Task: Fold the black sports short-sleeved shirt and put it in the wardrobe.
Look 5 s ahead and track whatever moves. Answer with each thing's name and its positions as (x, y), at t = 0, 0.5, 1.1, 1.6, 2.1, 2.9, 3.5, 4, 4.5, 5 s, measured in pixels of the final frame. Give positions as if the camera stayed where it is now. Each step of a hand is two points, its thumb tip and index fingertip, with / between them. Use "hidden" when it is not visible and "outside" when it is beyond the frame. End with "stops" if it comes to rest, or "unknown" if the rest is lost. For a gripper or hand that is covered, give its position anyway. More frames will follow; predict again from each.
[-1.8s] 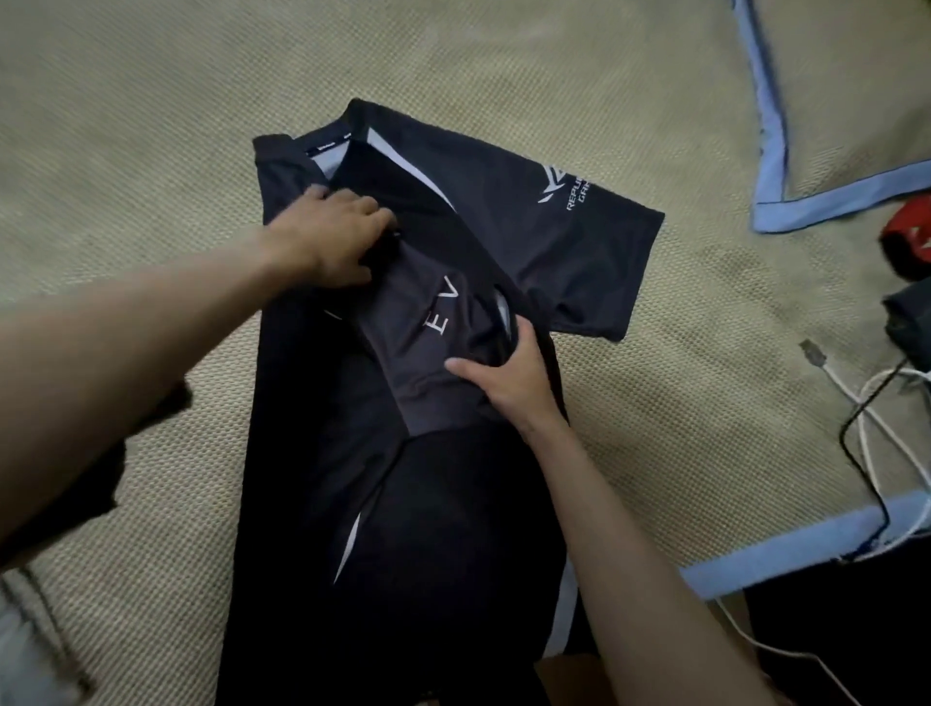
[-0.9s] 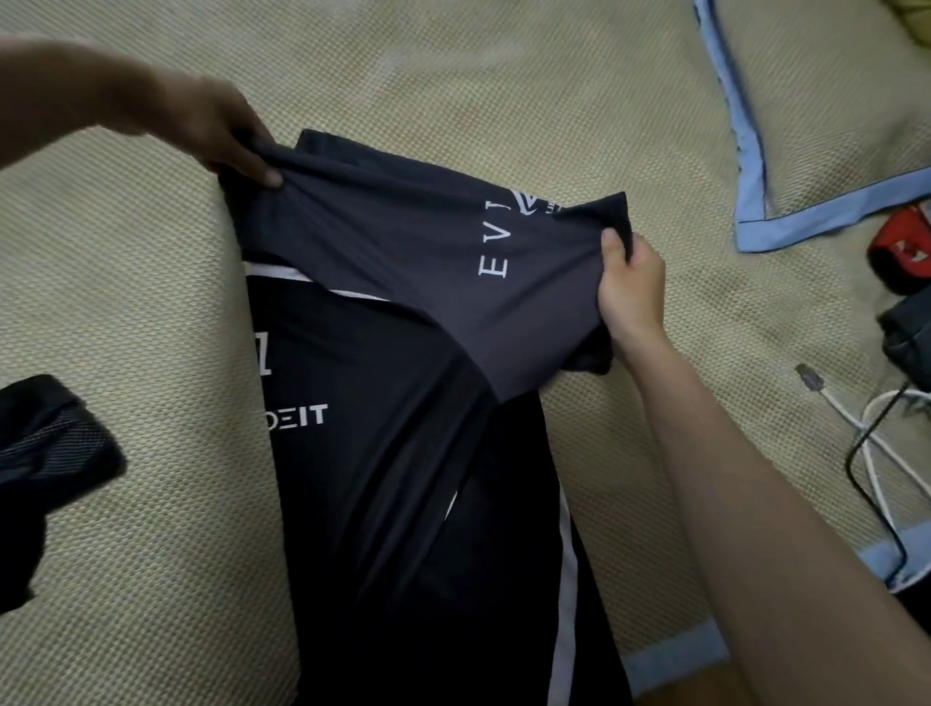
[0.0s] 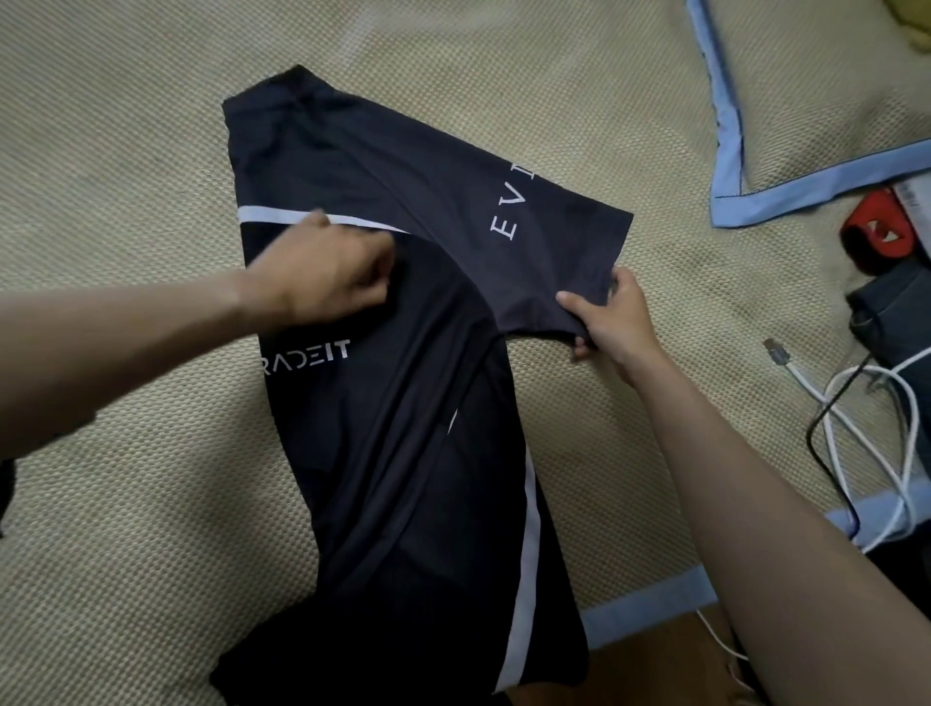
black sports shirt with grey sleeves and white stripes: (415, 393) (400, 422) (376, 549) (411, 585) (412, 531) (431, 459) (410, 410) (396, 392) stops
left hand: (385, 285)/(375, 273) (364, 648)/(332, 571) outside outside outside (410, 528)/(421, 523) (482, 242)/(470, 193) (319, 321)/(288, 272) (376, 251)/(368, 203) (319, 181)/(285, 188)
right hand: (563, 292)/(587, 284) (527, 425)/(547, 444) (470, 634)/(482, 632) outside/(502, 674) (564, 671)/(564, 703) (574, 423)/(546, 419) unknown

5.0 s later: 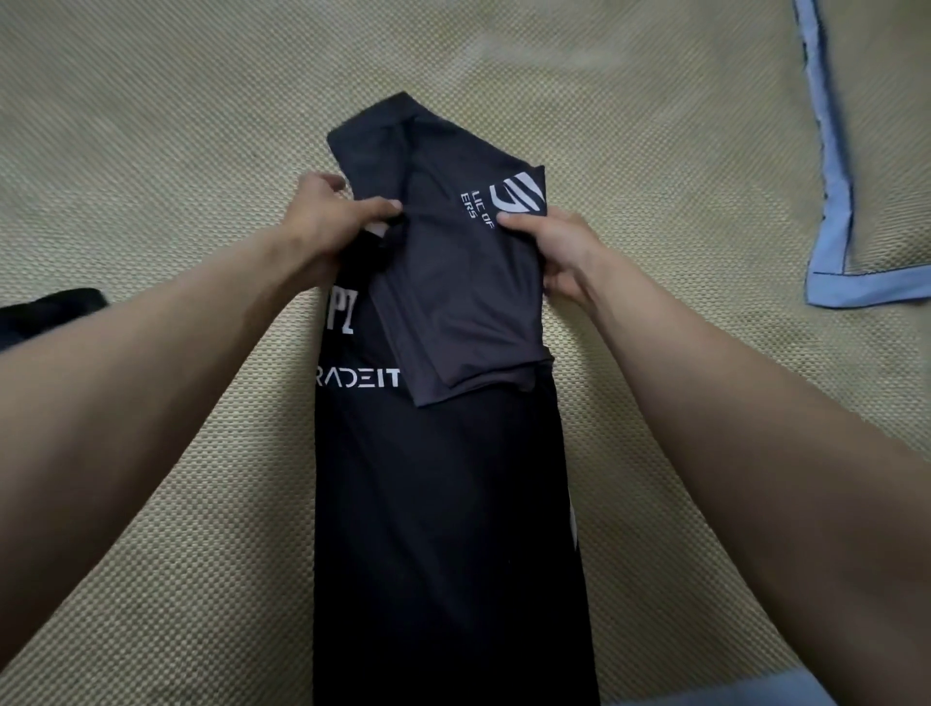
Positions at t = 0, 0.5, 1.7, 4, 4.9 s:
black sports shirt with grey sleeves and white stripes: (439, 422) (446, 334) (444, 644) hidden hidden
left hand: (407, 198)/(369, 199) (304, 114)/(307, 46) outside/(332, 697) unknown
right hand: (496, 226)/(497, 214) (560, 98)/(572, 71) (587, 684)/(607, 670) unknown

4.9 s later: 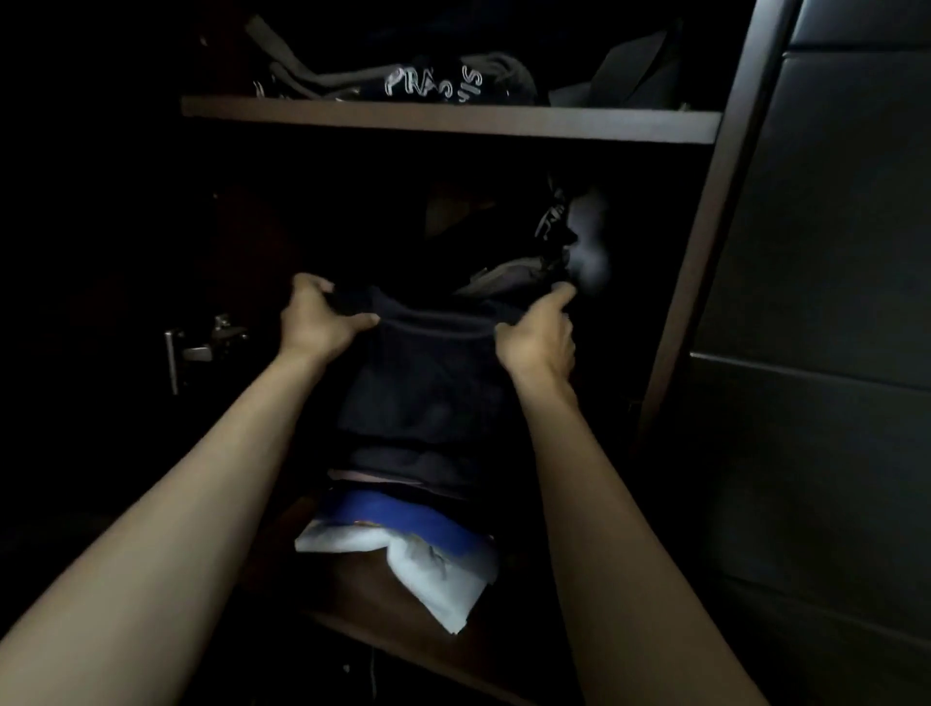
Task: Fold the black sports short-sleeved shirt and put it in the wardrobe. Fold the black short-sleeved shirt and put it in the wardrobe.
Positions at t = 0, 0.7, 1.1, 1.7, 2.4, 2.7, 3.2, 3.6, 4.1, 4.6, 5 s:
black sports shirt with grey sleeves and white stripes: (425, 378) (465, 432) (452, 502) hidden hidden hidden hidden hidden hidden hidden hidden
left hand: (380, 317)/(334, 291) (371, 427)/(367, 416) outside unknown
right hand: (496, 321)/(549, 290) (379, 439)/(384, 422) outside unknown

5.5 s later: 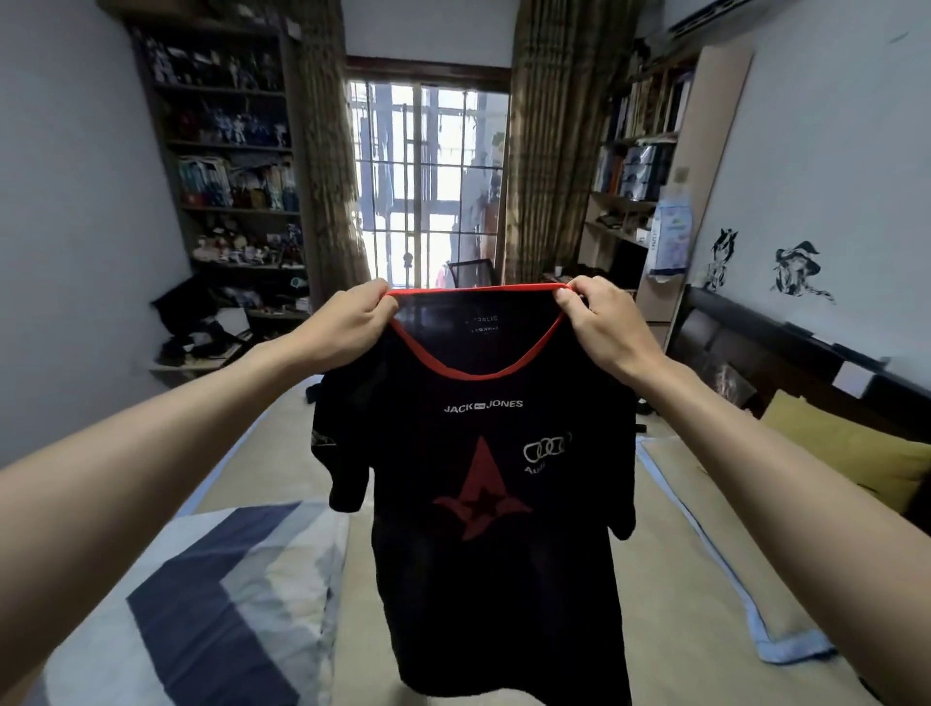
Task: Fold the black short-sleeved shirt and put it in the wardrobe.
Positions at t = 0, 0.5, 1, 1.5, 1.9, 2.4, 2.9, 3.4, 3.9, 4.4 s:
black T-shirt with red collar and red star: (487, 502) (452, 589) outside outside outside outside outside outside outside outside
left hand: (392, 295)/(380, 317) (352, 327)/(351, 340) (220, 659)/(276, 618) (447, 592)/(439, 612) (442, 621)/(437, 630) (422, 601)/(420, 614) (435, 585)/(423, 589) (517, 649)/(515, 622) stops
right hand: (560, 289)/(559, 310) (592, 347)/(594, 377) (810, 631)/(806, 698) (589, 611)/(606, 659) (521, 612)/(526, 628) (493, 595)/(498, 611) (490, 593)/(513, 608) (560, 624)/(574, 632) (600, 664)/(612, 675) (598, 680)/(621, 686)

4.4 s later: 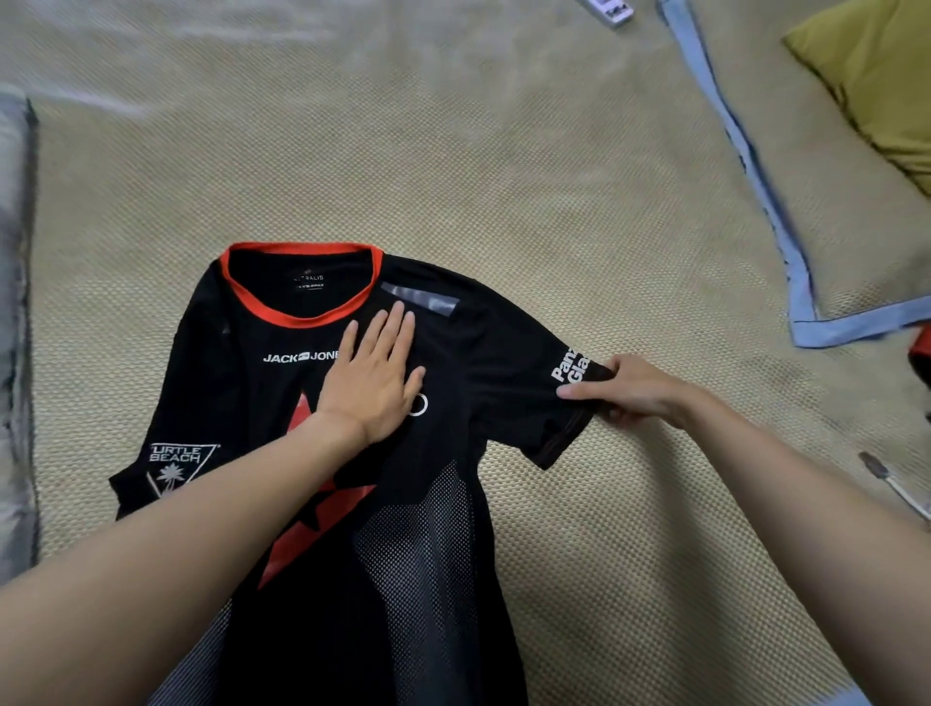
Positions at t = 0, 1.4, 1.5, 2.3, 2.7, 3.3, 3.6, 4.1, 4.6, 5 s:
black T-shirt with red collar and red star: (335, 509) (305, 535) (306, 545) (268, 570) (264, 568) (239, 565) (217, 564) (180, 572) (203, 564) (237, 561)
left hand: (419, 364)/(405, 313) (430, 476)/(426, 414) (378, 486)/(368, 417) (97, 469)/(93, 465) (100, 469)/(90, 470) outside outside outside outside outside
right hand: (559, 401)/(591, 398) (561, 479)/(570, 484) (509, 493)/(518, 496) (204, 492)/(221, 447) (182, 466)/(204, 439) (37, 448)/(33, 418) (29, 370)/(36, 348) outside outside outside

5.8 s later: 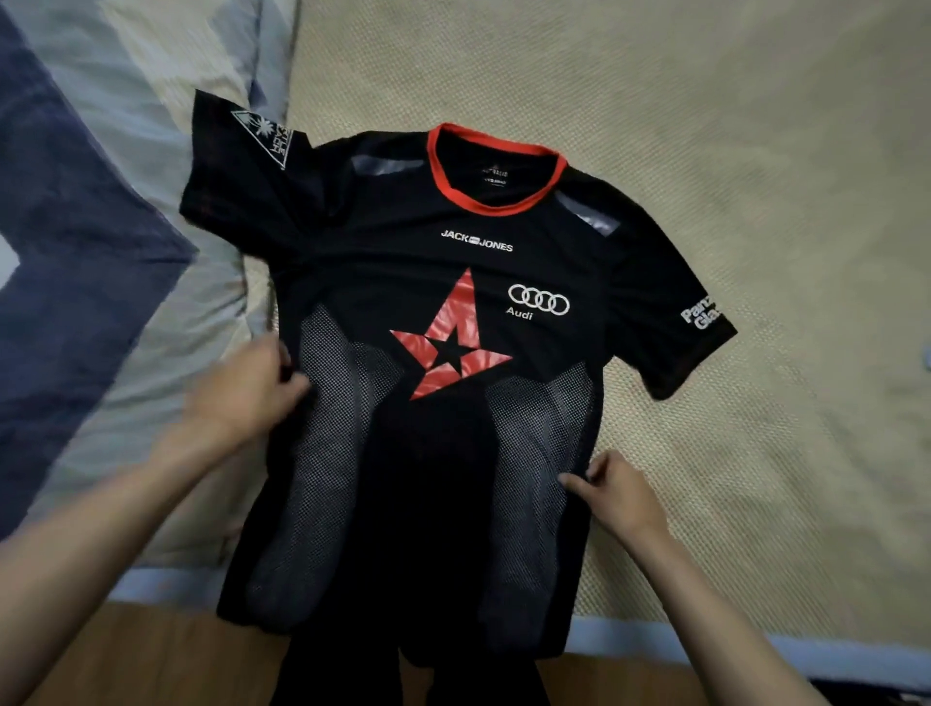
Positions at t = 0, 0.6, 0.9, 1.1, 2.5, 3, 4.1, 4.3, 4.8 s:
black T-shirt with red collar and red star: (436, 393) (470, 392) (490, 390) (491, 385) (536, 383) (527, 426) (523, 518) (529, 478) (546, 460)
left hand: (306, 382)/(282, 371) (533, 243)/(539, 209) (512, 247)/(553, 226) (471, 243)/(508, 188) (590, 199)/(595, 165) (487, 495)/(462, 463) outside outside (525, 585)/(527, 548)
right hand: (559, 475)/(593, 480) (546, 230)/(511, 229) (588, 340)/(585, 332) (592, 331)/(590, 333) (680, 351)/(715, 353) (626, 446)/(626, 451) (547, 643)/(540, 642) (545, 645)/(543, 666) (586, 567)/(601, 608)

